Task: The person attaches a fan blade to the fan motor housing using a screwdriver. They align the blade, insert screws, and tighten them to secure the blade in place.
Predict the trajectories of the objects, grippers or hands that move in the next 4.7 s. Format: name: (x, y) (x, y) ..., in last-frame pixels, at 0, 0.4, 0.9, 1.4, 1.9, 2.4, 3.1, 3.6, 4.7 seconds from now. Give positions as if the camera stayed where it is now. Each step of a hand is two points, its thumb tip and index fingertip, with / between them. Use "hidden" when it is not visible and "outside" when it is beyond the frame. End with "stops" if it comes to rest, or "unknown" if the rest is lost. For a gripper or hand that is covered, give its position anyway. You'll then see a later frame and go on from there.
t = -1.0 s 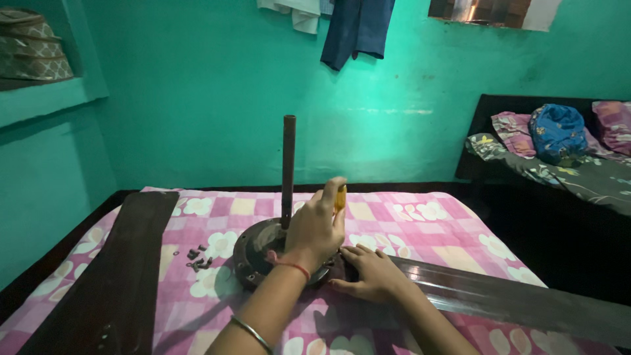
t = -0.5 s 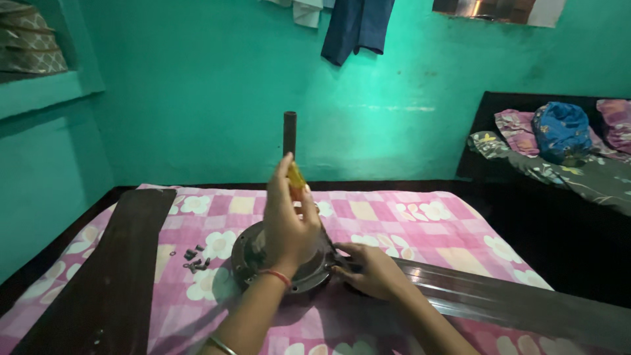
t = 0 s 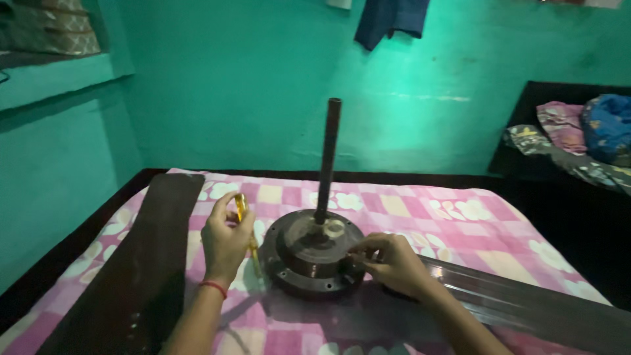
yellow-handled screwdriver: (249, 235) (207, 273) (200, 263) (200, 252) (211, 249) (218, 216) (368, 191) (367, 191) (380, 190)
small dark screw: (349, 257) (263, 263) hidden hidden hidden hidden hidden hidden hidden
left hand: (251, 211)/(237, 193) (207, 228)/(201, 231) (192, 223)/(189, 232) (193, 233)/(169, 234) (201, 228)/(181, 210) (214, 209)/(174, 182) (373, 195)/(370, 156) (372, 193)/(360, 147) (390, 191)/(389, 147)
right hand: (352, 259)/(348, 253) (269, 269)/(264, 259) (218, 246)/(218, 242) (213, 239)/(217, 237) (239, 276)/(237, 255) (347, 279)/(346, 263) (364, 298)/(369, 235) (366, 298)/(366, 238) (379, 305)/(372, 249)

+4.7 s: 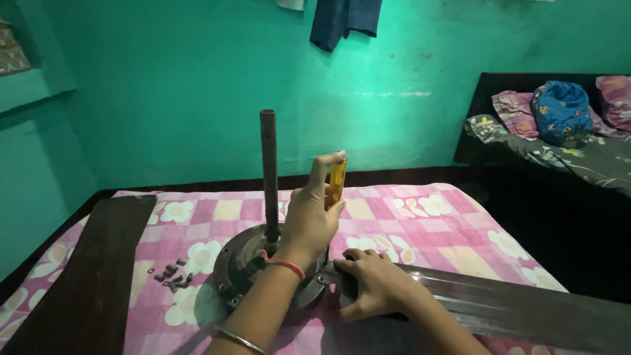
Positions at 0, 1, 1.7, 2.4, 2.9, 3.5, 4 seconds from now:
yellow-handled screwdriver: (333, 200) (331, 199) (329, 200) (334, 202) (337, 201) (331, 200) (317, 201)
dark brown fan blade with bracket: (488, 307) (492, 311) (491, 309) (489, 306) (485, 295) (470, 256) (435, 241)
left hand: (345, 200)/(338, 155) (341, 201)/(339, 151) (341, 199)/(337, 150) (342, 201)/(344, 152) (355, 202)/(348, 152) (348, 196)/(338, 148) (334, 198)/(314, 148)
right hand: (346, 321)/(337, 260) (342, 328)/(338, 261) (345, 326)/(339, 261) (369, 333)/(357, 255) (384, 325)/(351, 254) (385, 306)/(372, 257) (415, 273)/(451, 233)

